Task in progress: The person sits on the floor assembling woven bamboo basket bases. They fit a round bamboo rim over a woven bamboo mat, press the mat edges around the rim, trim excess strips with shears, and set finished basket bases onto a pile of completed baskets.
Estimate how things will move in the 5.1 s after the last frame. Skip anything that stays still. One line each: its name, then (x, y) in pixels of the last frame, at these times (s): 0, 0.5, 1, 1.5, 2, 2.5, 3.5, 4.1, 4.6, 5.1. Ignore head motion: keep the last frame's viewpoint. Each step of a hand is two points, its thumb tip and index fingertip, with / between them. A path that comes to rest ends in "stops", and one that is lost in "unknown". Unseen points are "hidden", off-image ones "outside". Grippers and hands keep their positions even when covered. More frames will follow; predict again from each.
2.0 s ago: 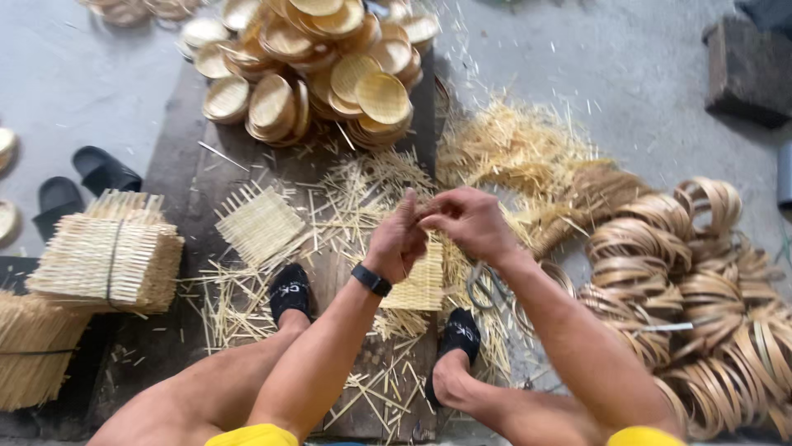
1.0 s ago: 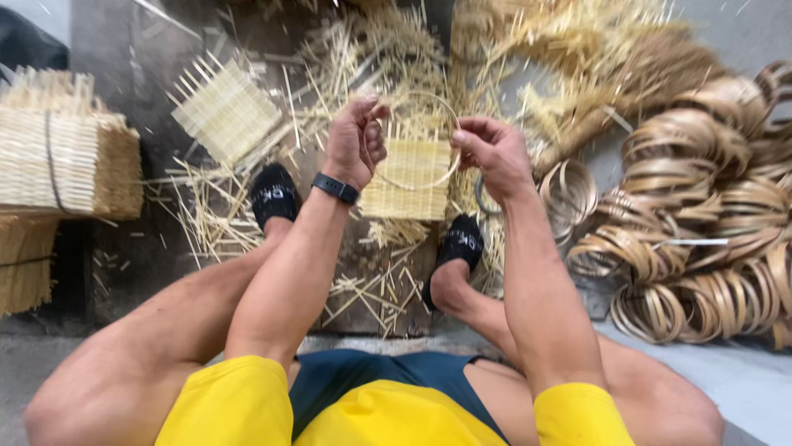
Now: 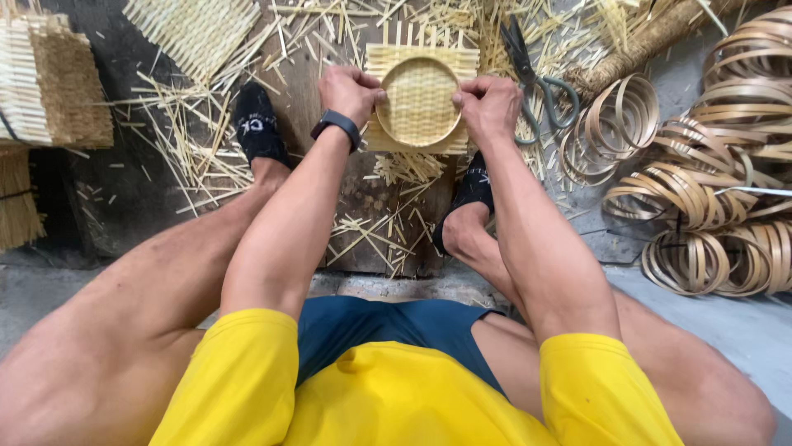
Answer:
thin round bamboo rim: (420, 102) (420, 102) (420, 102) (424, 107) (422, 100) (427, 110) (411, 95) (427, 87) stops
square woven bamboo mat: (420, 99) (420, 99) (420, 99) (427, 102) (429, 100) (428, 104) (412, 90) (428, 83) stops
round wooden mold with knob handle: hidden hidden hidden hidden hidden hidden (414, 94) (428, 91) (431, 95) (427, 86)
large metal shears: (531, 84) (531, 84) (531, 84) (531, 84) (531, 84) (531, 84) (524, 88) (494, 107) (490, 96) (492, 95)
left hand: (378, 92)/(377, 85) (381, 94)/(376, 82) (380, 95)/(375, 85) (442, 58)/(442, 49) (438, 49)/(436, 53) (441, 47)/(435, 58) (441, 110)/(412, 70) (442, 123)/(422, 61) (436, 123)/(438, 65) (426, 110)/(417, 60)
right hand: (460, 95)/(462, 86) (460, 94)/(463, 83) (458, 95)/(464, 82) (412, 141)/(406, 154) (420, 137)/(419, 161) (451, 82)/(459, 98) (523, 130)/(547, 96) (496, 130)/(525, 116) (506, 114)/(523, 103) (504, 112)/(525, 106)

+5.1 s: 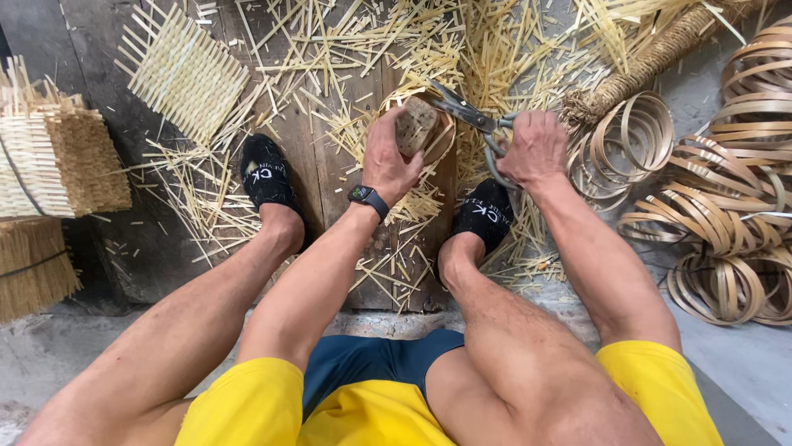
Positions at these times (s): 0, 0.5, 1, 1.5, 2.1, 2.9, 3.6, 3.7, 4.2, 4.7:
thin round bamboo rim: (417, 129) (416, 131) (417, 134) (419, 139) (414, 139) (411, 143) (406, 142) (407, 141) (410, 143) (418, 145)
round wooden mold with knob handle: (416, 129) (418, 133) (418, 136) (422, 140) (417, 141) (414, 145) (409, 145) (409, 145) (411, 148) (419, 148)
large metal shears: (488, 126) (489, 127) (491, 127) (483, 127) (482, 129) (476, 129) (487, 131) (496, 126) (504, 114) (485, 138)
left hand: (418, 150)/(402, 106) (409, 150)/(418, 108) (425, 161)/(433, 117) (434, 163)/(412, 110) (417, 172)/(432, 113) (403, 169)/(423, 125) (402, 175)/(426, 139) (402, 173)/(426, 139) (412, 177)/(428, 141) (420, 180)/(424, 126)

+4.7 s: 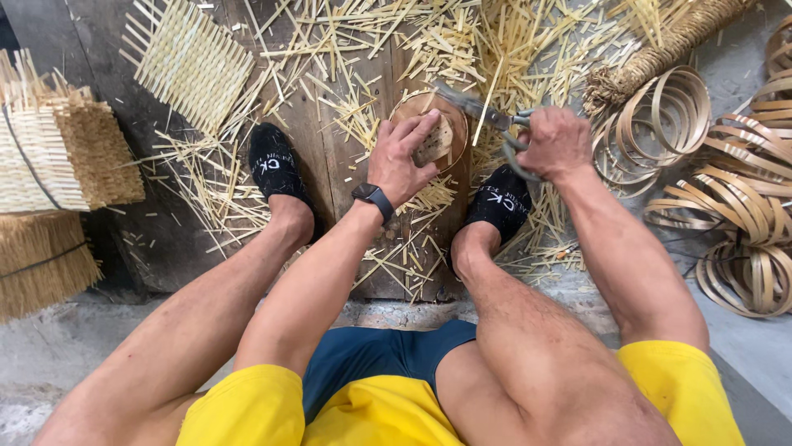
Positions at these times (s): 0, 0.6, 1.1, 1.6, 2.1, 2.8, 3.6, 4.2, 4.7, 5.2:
square woven bamboo mat: hidden hidden hidden hidden (439, 139) (430, 121) hidden hidden hidden hidden
square woven bamboo mat: (193, 66) (193, 66) (193, 66) (193, 66) (193, 66) (193, 66) (193, 66) (193, 66) (188, 59) (385, 86)
round wooden mold with knob handle: (431, 134) (434, 152) (436, 146) (437, 139) (454, 163) (434, 152) (449, 163) (420, 136) (425, 144) (425, 144)
large metal shears: (501, 121) (550, 91) stops
left hand: (432, 168)/(436, 111) (439, 115)/(441, 102) (427, 108)/(422, 96) (412, 151)/(419, 145) (437, 149)/(423, 134) (413, 96)/(421, 113) (352, 40)/(357, 23) (323, 97)/(319, 74) (226, 95)/(225, 83) (379, 145)/(392, 136)
right hand: (526, 131)/(541, 131) (463, 142)/(467, 124) (466, 136)/(466, 136) (463, 147)/(466, 152) (448, 161)/(464, 148) (449, 157)/(452, 172) (469, 157)/(456, 158) (451, 137)/(446, 128) (480, 156)/(471, 160) (496, 119)/(476, 120)

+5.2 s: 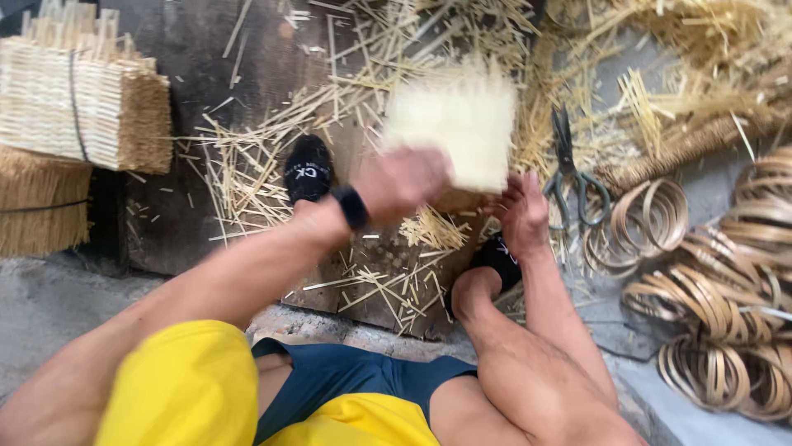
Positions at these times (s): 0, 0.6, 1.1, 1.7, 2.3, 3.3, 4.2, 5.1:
square woven bamboo mat: (449, 130) (460, 174) stops
thin round bamboo rim: hidden hidden hidden hidden (536, 300) (482, 205) (465, 173) (452, 171)
left hand: (421, 178)/(434, 173) (420, 174)/(414, 165) (415, 170)/(393, 146) (484, 133)/(485, 122) (523, 167)/(518, 222) (451, 133)/(450, 149) (428, 149)/(428, 145) (418, 154)/(418, 147)
right hand: (521, 182)/(501, 179) (484, 183)/(492, 185) (546, 180)/(557, 180) (588, 216)/(581, 215) (533, 245)/(536, 231) (562, 161)/(549, 198) (504, 175)/(510, 170) (491, 175)/(495, 176)

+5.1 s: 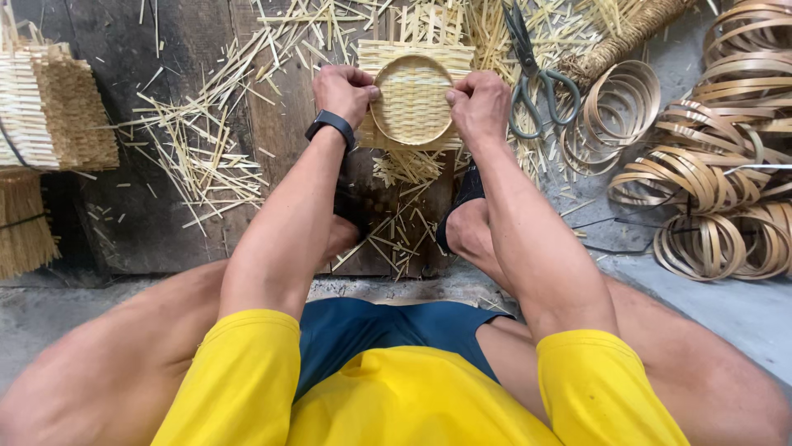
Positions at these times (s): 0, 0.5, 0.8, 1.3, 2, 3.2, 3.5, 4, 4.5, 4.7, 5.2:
square woven bamboo mat: (413, 95) (413, 95) (413, 95) (423, 97) (416, 94) (441, 66) (417, 101) (416, 78) (408, 83) (411, 81) (424, 82)
thin round bamboo rim: (412, 99) (418, 98) (417, 99) (418, 103) (416, 103) (438, 64) (413, 104) (413, 86) (407, 90) (408, 89) (424, 94)
round wooden mold with knob handle: hidden hidden hidden hidden hidden (435, 85) (414, 104) (416, 89) (409, 91) (411, 89) (426, 96)
large metal shears: (531, 73) (531, 73) (531, 73) (531, 73) (531, 73) (531, 73) (534, 71) (541, 99) (471, 122) (510, 108) (495, 108)
left hand: (374, 89)/(371, 81) (377, 89)/(375, 79) (379, 89)/(374, 77) (428, 51)/(428, 45) (434, 43)/(426, 48) (416, 78)/(422, 59) (396, 144)/(402, 136) (428, 107)/(421, 55) (424, 113)/(412, 71) (419, 112)/(418, 71) (428, 124)/(438, 79)
right hand: (452, 93)/(456, 93) (457, 90)/(458, 87) (458, 89)/(460, 87) (410, 134)/(407, 155) (448, 66)/(454, 74) (640, 91)/(657, 95) (532, 124)/(553, 94) (510, 131)/(529, 138) (456, 154)/(470, 168) (479, 149)/(496, 155) (504, 135)/(526, 130)

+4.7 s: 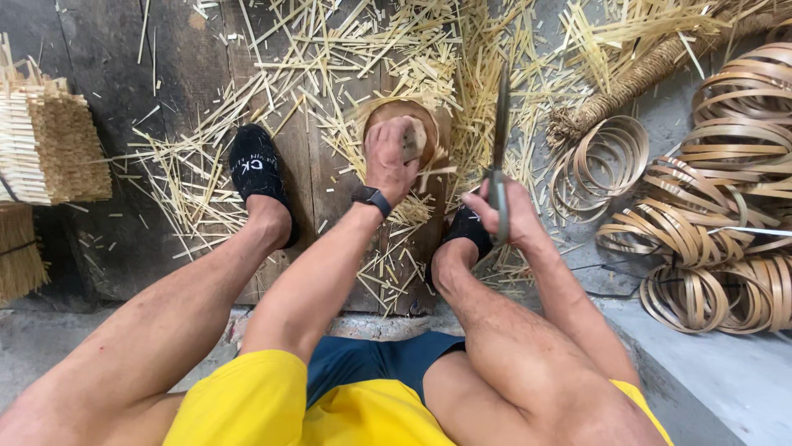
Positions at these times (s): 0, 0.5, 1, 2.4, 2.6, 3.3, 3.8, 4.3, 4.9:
thin round bamboo rim: (401, 136) (415, 142) (413, 140) (409, 146) (407, 145) (403, 142) (409, 140) (411, 141) (417, 144)
round wooden mold with knob handle: (403, 136) (418, 144) (414, 143) (411, 148) (409, 145) (405, 142) (410, 143) (413, 144) (415, 163)
large metal shears: (497, 167) (485, 159) (486, 146) (480, 143) (482, 143) (481, 143) (485, 145) (492, 139) (523, 152)
left hand: (411, 157)/(410, 121) (419, 169)/(429, 130) (405, 169)/(427, 136) (403, 170)/(413, 125) (402, 168)/(411, 124) (411, 172)/(423, 134) (414, 176)/(430, 141) (413, 171)/(431, 158) (417, 123)/(418, 112)
right hand: (468, 197)/(485, 203) (495, 179)/(517, 175) (503, 154)/(518, 151) (505, 154)/(513, 150) (502, 163)/(514, 149) (501, 155)/(511, 153) (503, 156)/(517, 152) (516, 149)/(526, 156) (501, 173)/(529, 151)

